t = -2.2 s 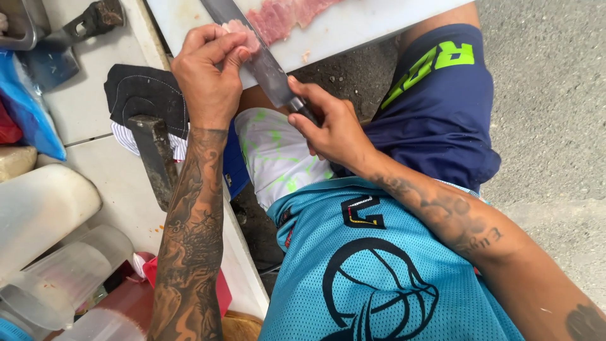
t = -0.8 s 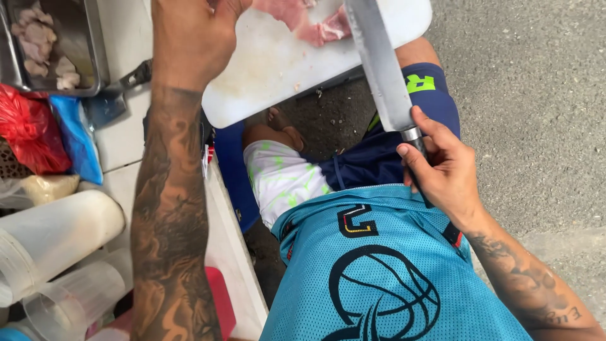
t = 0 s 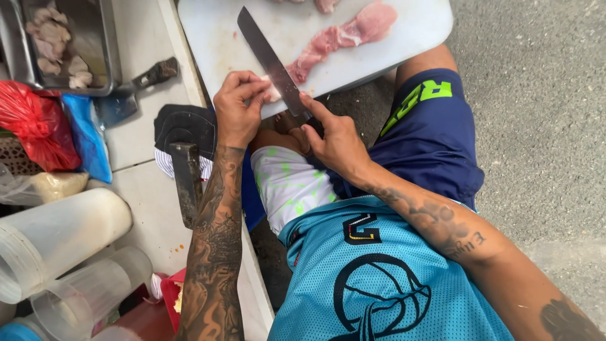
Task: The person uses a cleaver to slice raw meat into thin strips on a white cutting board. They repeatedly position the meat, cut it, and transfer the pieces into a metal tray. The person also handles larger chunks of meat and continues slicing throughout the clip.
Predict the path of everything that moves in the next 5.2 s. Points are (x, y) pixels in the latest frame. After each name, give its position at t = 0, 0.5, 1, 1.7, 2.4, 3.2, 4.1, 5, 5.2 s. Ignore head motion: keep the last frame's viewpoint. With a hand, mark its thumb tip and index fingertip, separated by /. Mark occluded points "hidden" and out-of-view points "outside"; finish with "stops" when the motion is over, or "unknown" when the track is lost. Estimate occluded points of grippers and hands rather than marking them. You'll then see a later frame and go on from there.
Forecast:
black-handled rectangular knife: (278, 76) (286, 88) (284, 93) (312, 130) (381, 117) (273, 98) (274, 102) (311, 142) (328, 140)
long thin strip of raw meat: (327, 40) (310, 47) (298, 59) (306, 43) (313, 57) (310, 48) (309, 42) (311, 35) (311, 35)
left hand: (271, 92)/(270, 82) (267, 81)/(268, 73) (267, 75)/(267, 69) (269, 75)/(259, 72) (251, 31)/(254, 27) (243, 101)/(232, 85) (248, 88)/(251, 84) (235, 113)/(248, 104) (244, 104)/(239, 101)
right hand: (308, 131)/(304, 98) (304, 125)/(300, 94) (300, 122)/(295, 92) (348, 173)/(340, 142) (403, 173)/(407, 134) (311, 132)/(302, 104) (303, 140)/(295, 112) (345, 185)/(337, 153) (363, 189)/(356, 158)

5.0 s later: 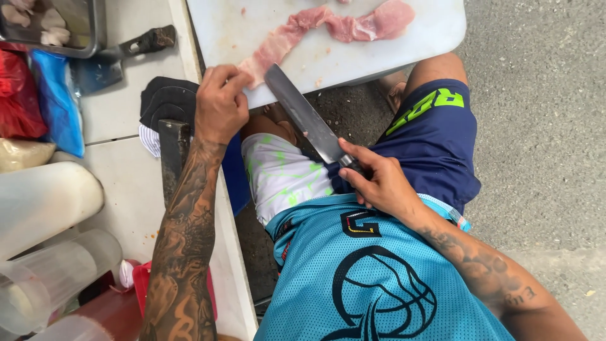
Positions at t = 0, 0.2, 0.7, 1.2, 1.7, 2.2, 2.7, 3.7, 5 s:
black-handled rectangular knife: (312, 127) (331, 126) (371, 104) (275, 88) (276, 95) (267, 91) (275, 106) (252, 93) (552, 155)
long thin strip of raw meat: (324, 16) (322, 17) (323, 36) (327, 35) (296, 40) (291, 44) (315, 15) (315, 24) (390, 52)
left hand: (233, 89)/(249, 80) (243, 80)/(238, 76) (258, 54)/(266, 57) (254, 88)/(252, 79) (250, 81)/(256, 78) (248, 77)/(254, 73) (242, 74)/(252, 66) (246, 82)/(246, 78) (390, 49)/(383, 46)
right hand: (343, 173)/(338, 141) (360, 179)/(356, 147) (383, 169)/(392, 134) (304, 137)/(302, 106) (303, 140)/(300, 109) (288, 128)/(285, 99) (303, 154)/(300, 121) (278, 138)/(274, 108) (518, 216)/(558, 185)

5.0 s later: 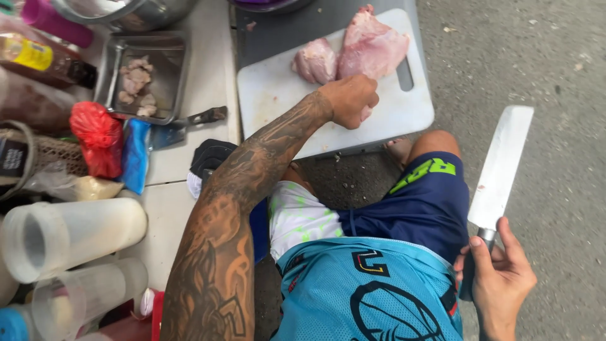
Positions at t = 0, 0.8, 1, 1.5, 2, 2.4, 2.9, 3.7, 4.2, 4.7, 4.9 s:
black-handled rectangular knife: (494, 188) (487, 154) (425, 146) (311, 147) (309, 143) (302, 130) (306, 133) (302, 143) (308, 154) (311, 172) (322, 188)
long thin strip of raw meat: (365, 112) (286, 49) (332, 109) (356, 111) (359, 116) (356, 107) (352, 101) (357, 103) (358, 98) stops
left hand: (365, 110)/(360, 108) outside (271, 121)/(254, 116) (293, 146)/(292, 141) (294, 149)/(296, 143) (293, 139)/(293, 133) (293, 132)/(291, 124) (291, 134)/(292, 127) (291, 133)/(291, 126) (287, 129)/(286, 122) (280, 131)/(278, 123)
right hand: (475, 241)/(506, 214) (460, 217)/(493, 188) (411, 207)/(434, 179) (324, 195)/(328, 168) (318, 186)/(324, 160) (313, 174)/(315, 147) (318, 176)/(321, 153) (316, 183)/(316, 159) (321, 196)/(320, 174) (329, 218)/(327, 193) (345, 230)/(341, 205)

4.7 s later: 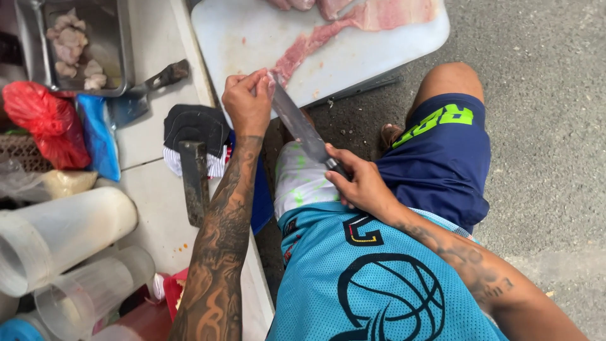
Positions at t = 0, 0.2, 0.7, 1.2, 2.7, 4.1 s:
black-handled rectangular knife: (300, 127) (316, 144) (385, 138) (430, 103) (296, 108) (315, 147)
long thin strip of raw meat: (343, 24) (340, 22) (352, 30) (356, 47) (344, 31) (329, 22)
left hand: (265, 80)/(262, 71) (256, 83)/(252, 73) (272, 110)/(270, 109) (279, 52)/(281, 35) (274, 93)/(276, 82) (243, 98)/(241, 89)
right hand: (329, 176)/(322, 149) (348, 186)/(340, 160) (400, 194)/(405, 162) (429, 178)/(447, 142) (322, 153)/(316, 126) (350, 187)/(342, 160)

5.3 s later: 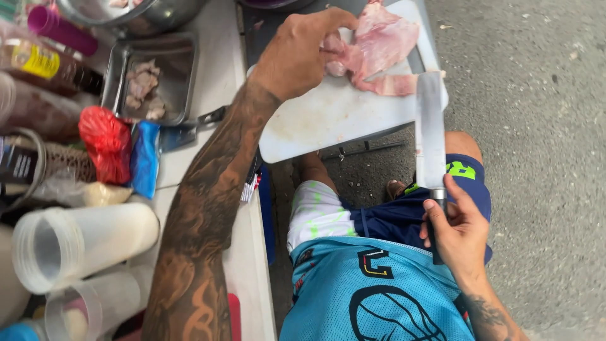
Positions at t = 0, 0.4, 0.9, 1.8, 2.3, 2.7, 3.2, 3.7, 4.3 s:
black-handled rectangular knife: (431, 150) (373, 144) (318, 113) (327, 135) (326, 143) (323, 141) (324, 152) (368, 148) (380, 135)
long thin strip of raw meat: (360, 83) (346, 103) (352, 91) (351, 86) (338, 95) (328, 98) (334, 90) (358, 85) (354, 97)
left hand: (328, 55)/(345, 36) (304, 137)/(308, 116) (304, 132)/(301, 121) (303, 123)/(298, 115) (299, 119)/(295, 110) (299, 115)/(294, 108) (294, 113)/(286, 107) (299, 120)/(295, 122) (297, 132)/(308, 115)
right hand: (427, 203)/(443, 173) (385, 194)/(391, 165) (335, 158)/(335, 130) (346, 178)/(344, 152) (340, 178)/(340, 154) (338, 180)/(339, 157) (344, 195)/(342, 170) (385, 200)/(389, 171) (386, 194)/(396, 163)

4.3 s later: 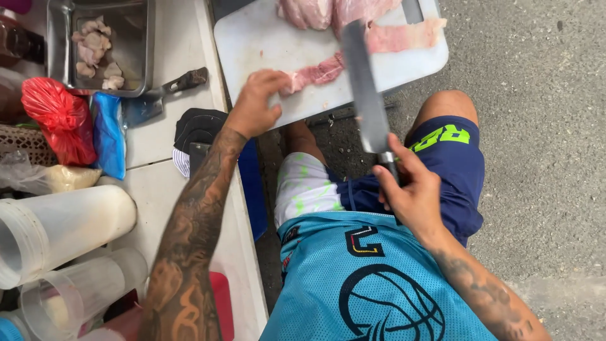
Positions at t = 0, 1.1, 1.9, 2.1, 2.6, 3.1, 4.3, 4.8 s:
black-handled rectangular knife: (369, 104) (308, 79) (301, 93) (311, 113) (304, 115) (320, 151) (298, 109) (288, 89)
long thin strip of raw meat: (341, 59) (359, 46) (359, 49) (358, 47) (358, 46) (350, 52) (345, 72) (342, 67)
left hand: (277, 101)/(288, 81) (292, 82)/(290, 77) (290, 79)/(288, 76) (291, 78)/(288, 74) (291, 76)/(286, 72) (261, 90)/(247, 87) (283, 117)/(277, 106) (281, 108)/(279, 104)
right hand: (375, 170)/(386, 136) (324, 127)/(324, 101) (319, 137)/(318, 114) (326, 156)/(326, 134) (322, 158)/(320, 136) (347, 197)/(343, 169) (320, 147)/(319, 118) (304, 137)/(303, 107)

